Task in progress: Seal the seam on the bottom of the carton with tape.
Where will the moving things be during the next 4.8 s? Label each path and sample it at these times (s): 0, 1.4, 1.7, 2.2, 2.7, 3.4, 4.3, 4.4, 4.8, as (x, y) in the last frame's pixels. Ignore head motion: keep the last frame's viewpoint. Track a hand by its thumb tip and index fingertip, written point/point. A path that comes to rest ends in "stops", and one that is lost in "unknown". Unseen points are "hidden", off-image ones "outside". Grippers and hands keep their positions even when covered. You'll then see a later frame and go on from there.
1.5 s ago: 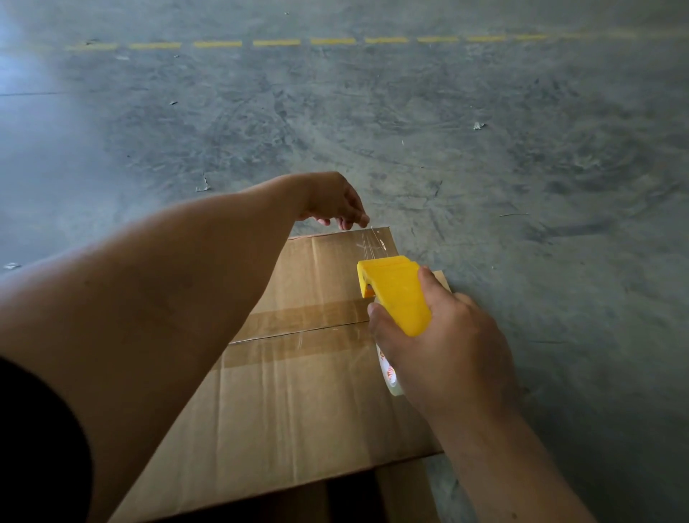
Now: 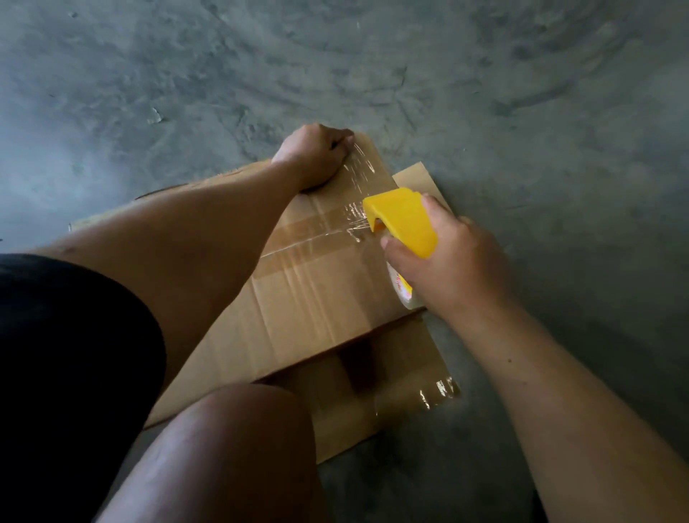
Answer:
yellow tape dispenser with clear tape: (403, 230) (436, 286) (436, 284) (467, 360) (471, 385) (464, 379) (467, 382) (464, 377) (450, 351)
left hand: (350, 138)/(350, 136) (372, 170)/(363, 138) (388, 188)/(374, 151) (396, 214)/(376, 173) (408, 231)/(377, 173) (413, 241)/(390, 193) (446, 286)/(406, 210) (449, 293)/(407, 210) (445, 295)/(402, 209)
right hand: (383, 233)/(425, 185) (417, 291)/(454, 229) (421, 290)/(461, 231) (449, 380)/(492, 306) (457, 406)/(496, 333) (454, 400)/(492, 335) (460, 399)/(496, 337) (457, 393)/(491, 333) (443, 360)/(473, 309)

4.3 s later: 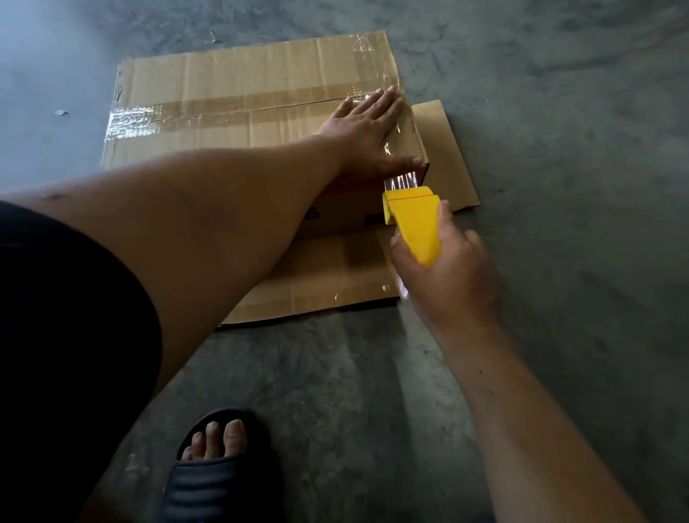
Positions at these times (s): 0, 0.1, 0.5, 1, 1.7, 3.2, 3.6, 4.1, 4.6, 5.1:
yellow tape dispenser with clear tape: (415, 229) (414, 229) (409, 216) (409, 226) (456, 210) (206, 173) (204, 187) (186, 160) (193, 135) (190, 133)
left hand: (420, 162)/(399, 97) (421, 167)/(400, 97) (418, 174)/(397, 97) (417, 184)/(399, 97) (424, 109)/(385, 54) (218, 145)/(217, 160) (219, 167)/(224, 169) (166, 67)/(169, 76) (183, 68)/(185, 74) (187, 74)/(187, 78)
right hand: (401, 234)/(452, 194) (401, 233)/(450, 195) (398, 213)/(441, 183) (404, 210)/(428, 205) (443, 213)/(494, 173) (182, 186)/(230, 109) (177, 201)/(224, 126) (148, 169)/(214, 97) (156, 140)/(214, 83) (157, 136)/(210, 84)

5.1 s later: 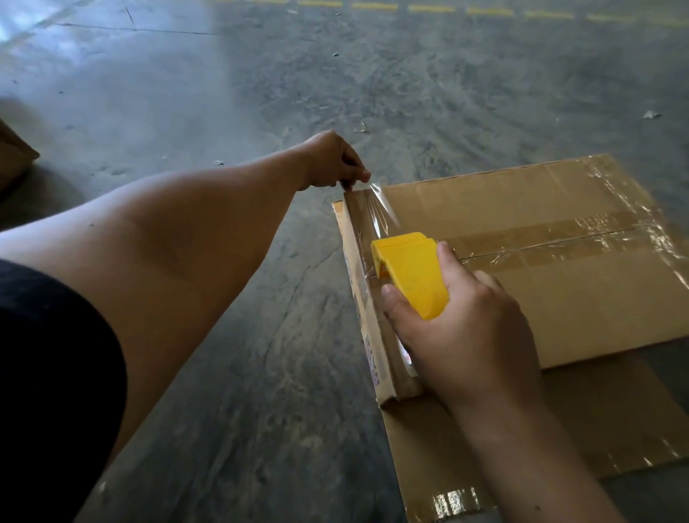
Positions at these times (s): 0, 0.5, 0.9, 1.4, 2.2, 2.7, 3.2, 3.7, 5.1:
yellow tape dispenser with clear tape: (412, 279) (409, 277) (407, 280) (426, 334) (449, 384) (448, 362) (484, 461) (476, 465) (448, 421)
left hand: (366, 177)/(362, 178) (362, 194)/(363, 198) (374, 173)/(365, 193) (372, 193)/(369, 203) (384, 216)/(384, 186) (418, 265)/(431, 239) (429, 266)/(438, 230) (445, 300)/(448, 256) (462, 316)/(448, 257)
right hand: (389, 284)/(441, 229) (387, 278)/(436, 230) (385, 279)/(434, 231) (402, 344)/(456, 279) (427, 396)/(484, 321) (423, 367)/(481, 301) (458, 494)/(518, 392) (453, 486)/(514, 402) (432, 442)/(487, 386)

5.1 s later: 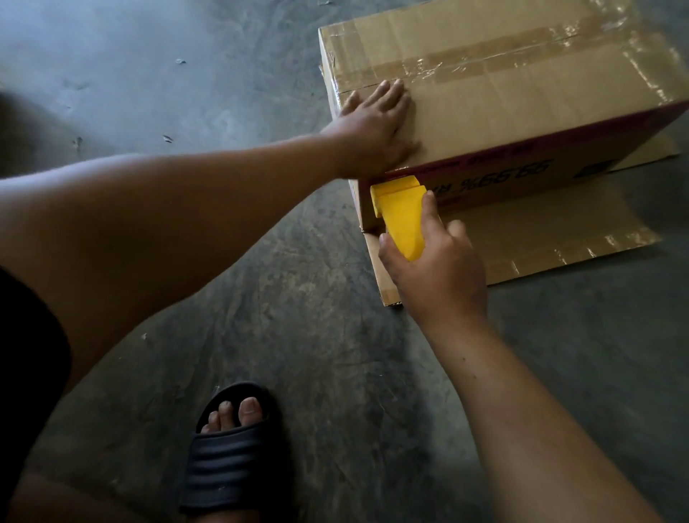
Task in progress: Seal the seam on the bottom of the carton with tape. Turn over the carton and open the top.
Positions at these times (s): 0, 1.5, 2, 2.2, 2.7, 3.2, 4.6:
yellow tape dispenser with clear tape: (402, 218) (475, 211) outside outside outside outside outside
left hand: (418, 142)/(406, 94) (419, 178)/(407, 92) (507, 184)/(511, 100) (569, 170)/(578, 92) (608, 148)/(621, 69) (605, 141)/(629, 72) (346, 98)/(314, 57)
right hand: (387, 232)/(434, 187) (466, 192)/(496, 164) outside outside outside outside (522, 130)/(559, 85)

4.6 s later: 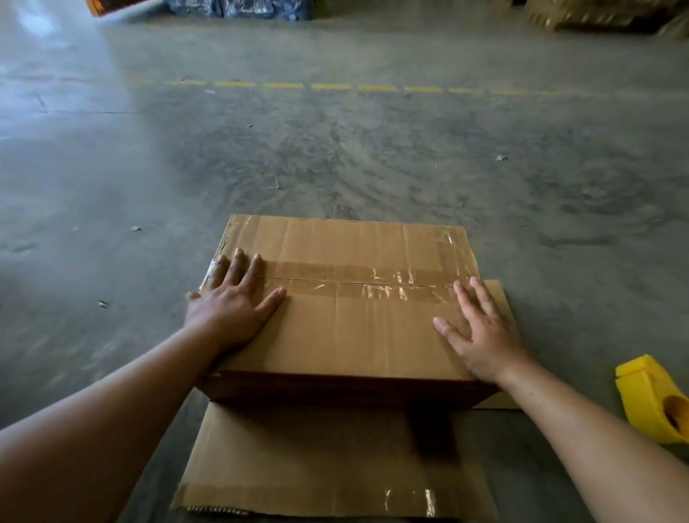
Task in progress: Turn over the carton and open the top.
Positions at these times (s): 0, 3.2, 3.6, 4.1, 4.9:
brown cardboard carton with pink stripe: (344, 313) (388, 221) (381, 292) (379, 292) (373, 290)
left hand: (284, 289)/(258, 252) (237, 238)/(141, 142) (253, 336)/(184, 276) (240, 344)/(184, 279) (260, 253)/(248, 194)
right hand: (435, 318)/(456, 280) (462, 284)/(554, 195) (463, 381)/(544, 325) (482, 387)/(552, 337) (482, 263)/(497, 221)

